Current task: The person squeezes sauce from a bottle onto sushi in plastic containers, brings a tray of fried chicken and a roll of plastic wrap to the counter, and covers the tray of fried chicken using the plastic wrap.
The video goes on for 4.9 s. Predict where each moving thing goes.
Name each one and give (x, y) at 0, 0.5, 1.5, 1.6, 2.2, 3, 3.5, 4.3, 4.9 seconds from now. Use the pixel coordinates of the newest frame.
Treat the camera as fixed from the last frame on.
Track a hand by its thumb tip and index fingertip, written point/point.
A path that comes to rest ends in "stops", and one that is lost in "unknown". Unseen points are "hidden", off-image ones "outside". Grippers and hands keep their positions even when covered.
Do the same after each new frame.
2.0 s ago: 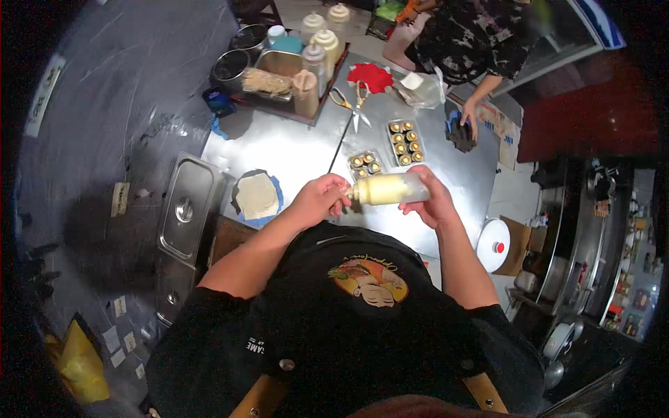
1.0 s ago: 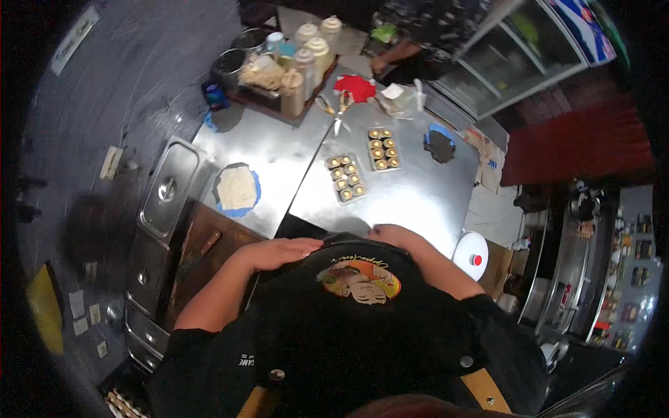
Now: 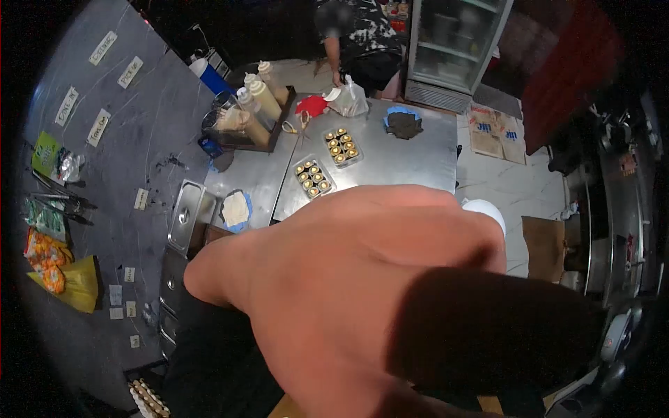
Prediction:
left hand: (440, 350)/(517, 312) (316, 248)/(339, 218) (247, 192)/(254, 191) (253, 195)/(260, 191) (236, 211)/(233, 196) (243, 199)/(239, 201) (246, 209)/(244, 205) (329, 237)/(329, 226) (469, 245)/(467, 241)
right hand: (440, 289)/(442, 293) (425, 265)/(428, 271) (373, 295)/(384, 295) (375, 289)/(386, 289) (374, 275)/(383, 277) (380, 285)/(386, 278) (382, 276)/(393, 275) (430, 320)/(433, 320) (443, 384)/(436, 385)

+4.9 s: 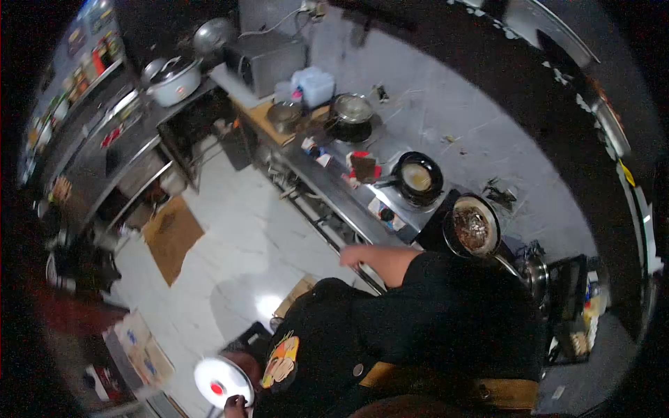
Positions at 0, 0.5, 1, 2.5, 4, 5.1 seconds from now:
left hand: (240, 388)/(238, 388) (172, 260)/(170, 255) (169, 266)/(170, 265) (118, 258)/(118, 261) (112, 145)/(113, 145) (114, 165)/(115, 166)
right hand: (338, 261)/(345, 263) (321, 249)/(328, 257) (276, 214)/(281, 218) (112, 144)/(114, 148) (117, 134)/(116, 137) (113, 129)/(113, 132)

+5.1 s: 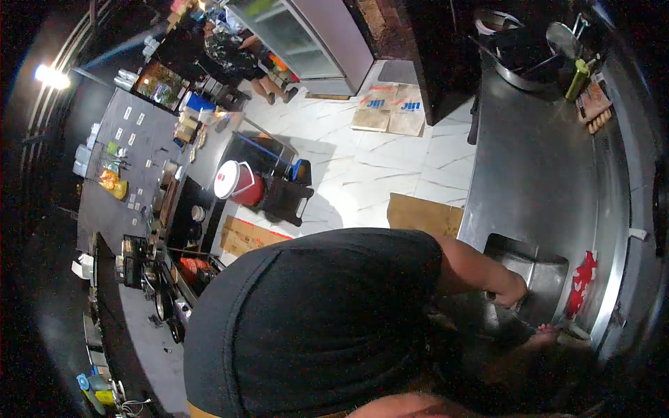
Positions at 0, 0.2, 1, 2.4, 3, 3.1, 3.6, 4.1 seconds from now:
left hand: (500, 290)/(500, 289) (502, 297)/(507, 295) (273, 272)/(285, 267) (214, 270)/(220, 277) (186, 274)/(190, 278) (186, 274)/(191, 279) (130, 311)/(132, 314) unknown
right hand: (568, 334)/(566, 329) (566, 345)/(564, 342) (308, 273)/(313, 260) (207, 214)/(213, 216) (181, 234)/(186, 230) (175, 233)/(180, 229) (116, 258)/(117, 259) (93, 283)/(88, 281)

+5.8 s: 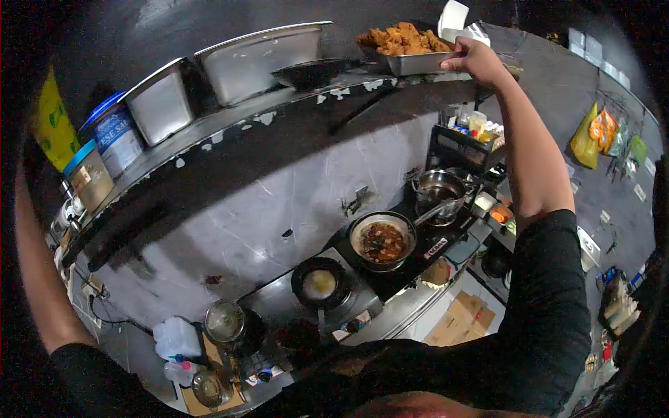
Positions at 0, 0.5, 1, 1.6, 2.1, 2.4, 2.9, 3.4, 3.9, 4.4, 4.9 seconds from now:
metal tray of fried chicken: (410, 50) (531, 185) (573, 296) (553, 381) (547, 390) (553, 383) stops
yellow roll of plastic wrap: (55, 123) (124, 97) (329, 95) (523, 282) (544, 324) (536, 342) (523, 374) stops

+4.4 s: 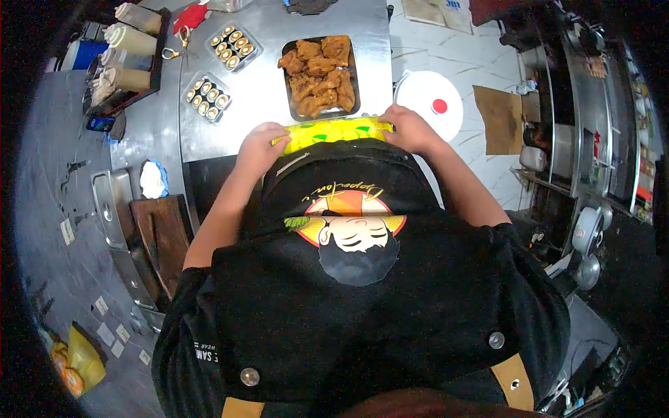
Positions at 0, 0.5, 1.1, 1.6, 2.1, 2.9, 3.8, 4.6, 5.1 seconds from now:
left hand: (286, 138)/(285, 132) (287, 135)/(286, 133) (284, 137)/(284, 129) (284, 138)/(284, 130) (286, 139)/(284, 131) (290, 143)/(285, 131) (317, 124)/(318, 115) (370, 120)/(368, 115) (356, 127)/(352, 124)
right hand: (387, 131)/(382, 120) (379, 114)/(381, 115) (385, 124)/(383, 119) (380, 118)/(380, 115) (387, 132)/(389, 125) (379, 127)/(385, 124) (373, 120)/(374, 117) (371, 128)/(374, 122) (372, 125)/(375, 124)

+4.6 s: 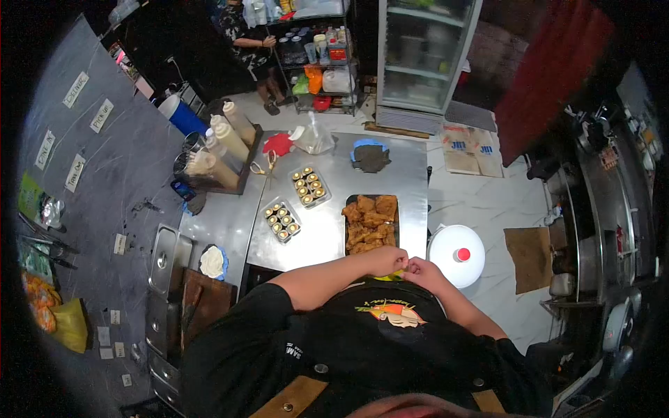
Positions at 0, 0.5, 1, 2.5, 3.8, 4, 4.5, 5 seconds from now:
left hand: (404, 265)/(403, 261) (393, 270)/(390, 267) (380, 272)/(372, 268) (338, 271)/(334, 269) (329, 275)/(328, 276) (328, 277)/(326, 277) (325, 278)/(323, 278) (319, 277)/(315, 276)
right hand: (404, 271)/(408, 267) (405, 269)/(407, 269) (409, 268)/(412, 271) (411, 272)/(414, 275) (425, 279)/(426, 279) (429, 281)/(430, 280) (438, 280)/(441, 278) (448, 281)/(450, 279)

